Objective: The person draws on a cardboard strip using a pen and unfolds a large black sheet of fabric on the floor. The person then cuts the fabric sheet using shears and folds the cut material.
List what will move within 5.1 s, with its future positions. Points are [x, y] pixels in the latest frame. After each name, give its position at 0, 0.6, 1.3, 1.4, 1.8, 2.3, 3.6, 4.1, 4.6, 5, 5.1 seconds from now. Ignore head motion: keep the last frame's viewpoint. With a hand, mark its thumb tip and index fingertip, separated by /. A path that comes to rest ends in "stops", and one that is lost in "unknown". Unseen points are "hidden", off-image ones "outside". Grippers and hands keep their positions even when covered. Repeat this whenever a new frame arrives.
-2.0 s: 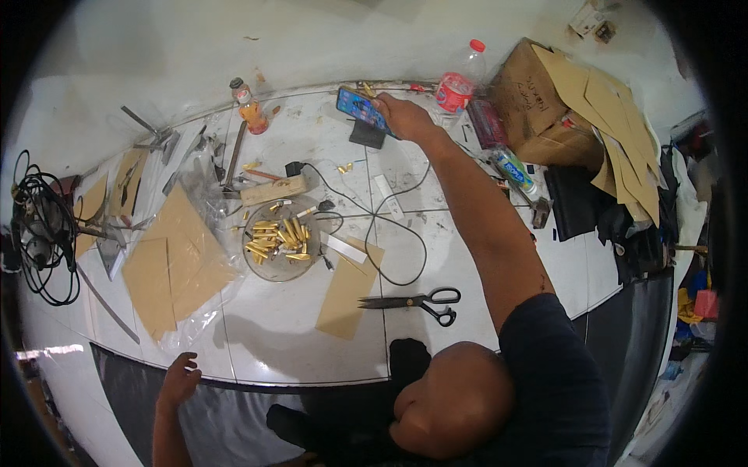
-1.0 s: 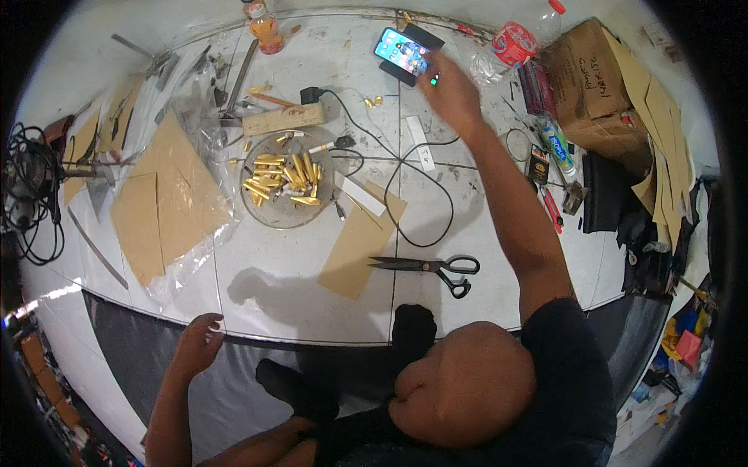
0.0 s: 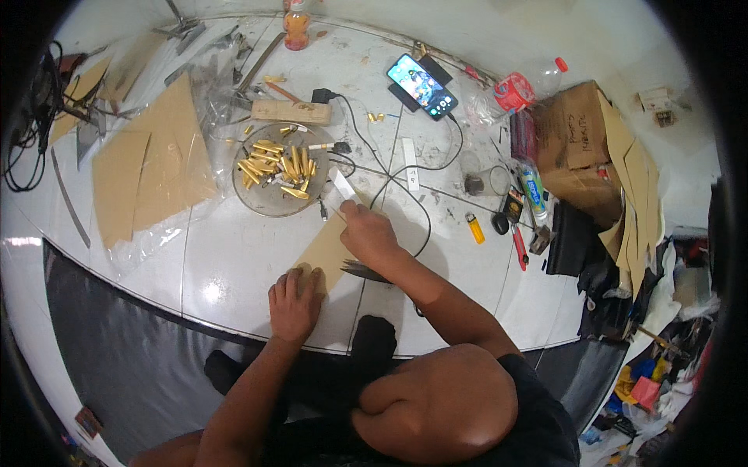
rectangular cardboard strip: [327, 252] [336, 239] [332, 245] [334, 243] [332, 251] [313, 262] [306, 254] stops
thin pen refill: [341, 214] [331, 271] [376, 276] [375, 268] [358, 252] [376, 237] [335, 261] [334, 259] [339, 257] [346, 257] [353, 253]
left hand: [317, 297]/[316, 271] [315, 294]/[314, 268] [310, 291]/[313, 266] [308, 291]/[311, 267] [304, 301]/[304, 277] [277, 306]/[272, 284] [313, 293]/[315, 262] stops
right hand: [350, 228]/[348, 213] [339, 270]/[327, 259] [371, 279]/[370, 268] [371, 273]/[369, 263] [354, 251]/[349, 242] [368, 236]/[365, 224] [325, 261]/[326, 252] [324, 261]/[324, 253] [329, 260]/[328, 252] [334, 261]/[335, 253] [340, 255]/[341, 247]

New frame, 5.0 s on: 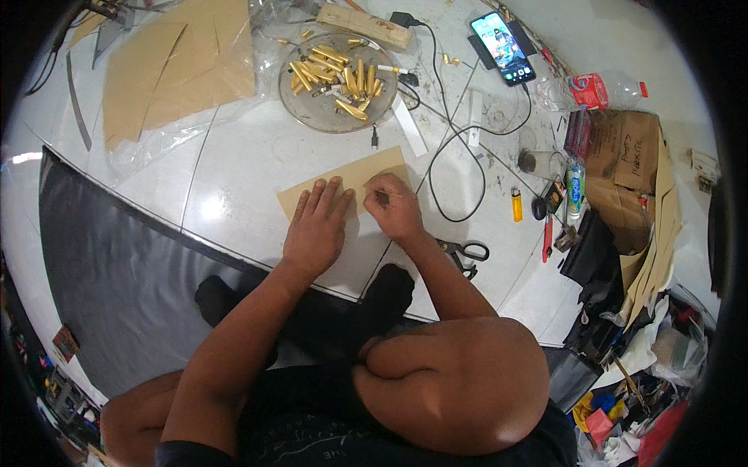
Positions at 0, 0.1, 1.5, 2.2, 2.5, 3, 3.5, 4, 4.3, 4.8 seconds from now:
rectangular cardboard strip: [345, 182] [346, 182] [345, 183] [351, 180] [342, 182] [345, 181] [346, 181] [346, 181] [346, 181] [359, 174]
thin pen refill: [382, 194] [392, 192] [386, 196] [399, 187] [388, 187] [392, 189] [394, 186] [395, 185] [444, 181] [497, 189]
right hand: [369, 195]/[373, 187] [378, 190]/[381, 181] [374, 196]/[376, 188] [381, 187]/[384, 178] [377, 186]/[381, 178] [380, 190]/[386, 182] [384, 186]/[388, 179] [386, 185]/[389, 179] [433, 182]/[439, 175] [491, 191]/[497, 184]

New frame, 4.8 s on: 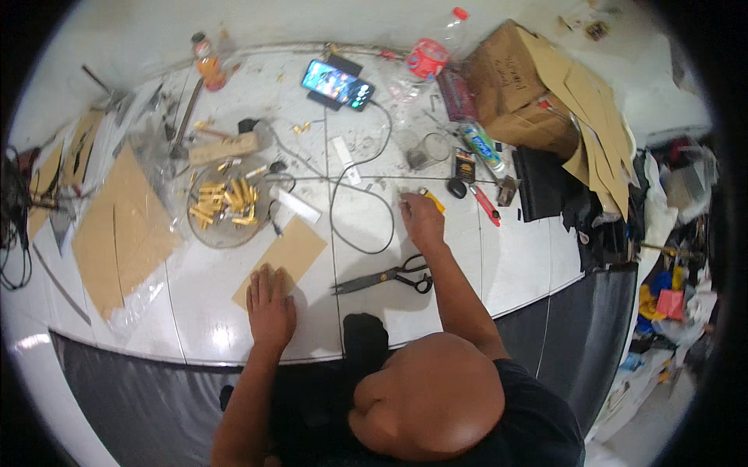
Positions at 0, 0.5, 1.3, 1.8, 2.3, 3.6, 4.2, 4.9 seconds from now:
rectangular cardboard strip: [280, 263] [299, 283] stops
clear water bottle with red label: [428, 58] [424, 56] [484, 64] [254, 303] [245, 343] hidden hidden [189, 350]
red bottle cap: [460, 14] [455, 13] [584, 18] outside hidden hidden hidden [126, 447]
thin pen refill: [404, 201] [392, 189] hidden hidden hidden hidden hidden hidden
left hand: [286, 301]/[277, 273] [249, 303]/[249, 293] [243, 196]/[245, 152] [248, 414]/[194, 318] outside/[102, 456] unknown
right hand: [402, 205]/[404, 197] [429, 59]/[470, 54] [474, 63]/[517, 34] [283, 381]/[218, 235] [278, 421]/[163, 275] unknown

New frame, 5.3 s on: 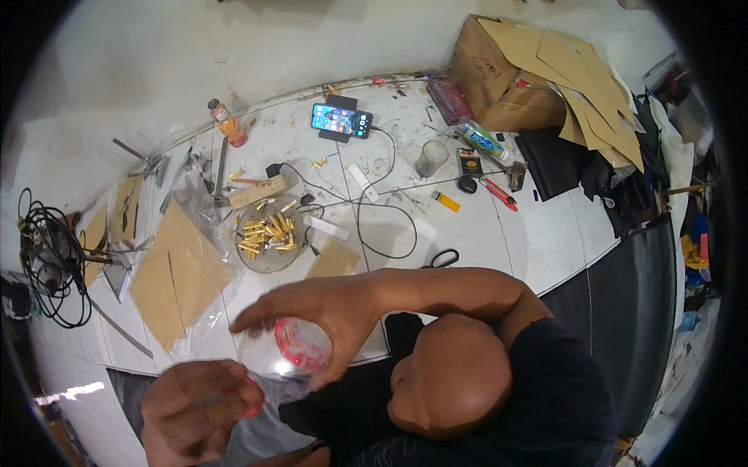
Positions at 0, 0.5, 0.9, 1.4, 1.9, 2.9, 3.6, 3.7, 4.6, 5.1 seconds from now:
rectangular cardboard strip: [332, 264] [332, 264] [332, 264] [332, 264] [332, 264] [309, 269] [317, 271] [317, 277] [319, 288] [315, 293]
clear water bottle with red label: [288, 354] [311, 152] [412, 64] [416, 75] stops
red bottle cap: [250, 398] [300, 41] [416, 19] [423, 33] [430, 34] stops
black shears: [441, 260] [441, 260] [441, 260] [441, 260] [420, 271] [407, 276] stops
orange pencil: [248, 180] [248, 180] [248, 180] [248, 180] [248, 180] [244, 178] [373, 240] [370, 254] [353, 267] [347, 274]
left hand: [252, 414]/[245, 397] [160, 380]/[116, 308] outside/[164, 455] [187, 447]/[177, 438] [263, 379]/[256, 362] [338, 334]/[326, 312] [348, 320]/[334, 301] [357, 317]/[341, 294] [361, 322]/[341, 296] [358, 323]/[339, 297]
right hand: [316, 378]/[239, 313] [313, 185]/[295, 90] [394, 51]/[434, 31] [425, 77]/[449, 64] [457, 280]/[451, 265] [251, 178]/[255, 174] [365, 243]/[366, 239] [363, 255]/[364, 253] [338, 277]/[338, 273] [335, 281]/[334, 276]

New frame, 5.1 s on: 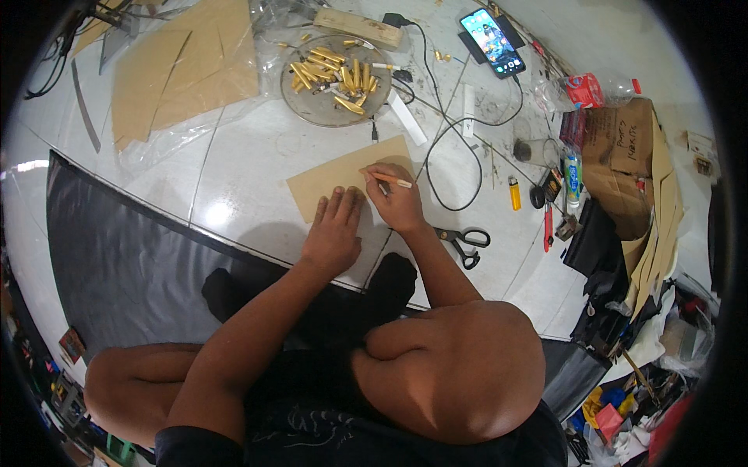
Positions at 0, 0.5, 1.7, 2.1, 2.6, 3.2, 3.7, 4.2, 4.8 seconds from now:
rectangular cardboard strip: [348, 176] [354, 176] [361, 171] [366, 169] [373, 170] [364, 171] stops
orange pencil: [388, 177] [394, 180] [459, 58] stops
black and clear pen: hidden hidden outside outside [424, 200] [415, 178] [413, 175] [416, 177] [423, 178]
right hand: [374, 178]/[376, 171] [377, 180]/[378, 174] [344, 11]/[350, 4] outside [396, 189]/[398, 175] [388, 174]/[392, 166] [388, 176]/[390, 167] [390, 174]/[392, 168] [396, 173]/[398, 166]

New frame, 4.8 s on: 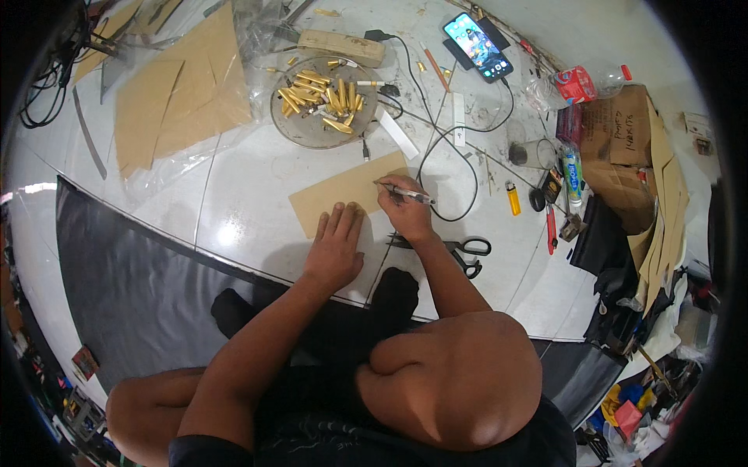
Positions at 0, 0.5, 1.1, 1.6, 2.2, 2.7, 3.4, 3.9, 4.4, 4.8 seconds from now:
black and clear pen: [404, 193] [402, 195] [405, 197] [409, 192] [407, 192] [407, 194] [454, 166] [421, 83] [422, 94] [422, 94]
right hand: [381, 190]/[383, 182] [381, 191]/[383, 183] [383, 192]/[385, 185] [385, 187]/[389, 179] [384, 188]/[387, 180] [385, 190]/[389, 181] [438, 161]/[443, 164] [426, 102]/[440, 97] [447, 245]/[459, 231] [461, 264]/[464, 249]

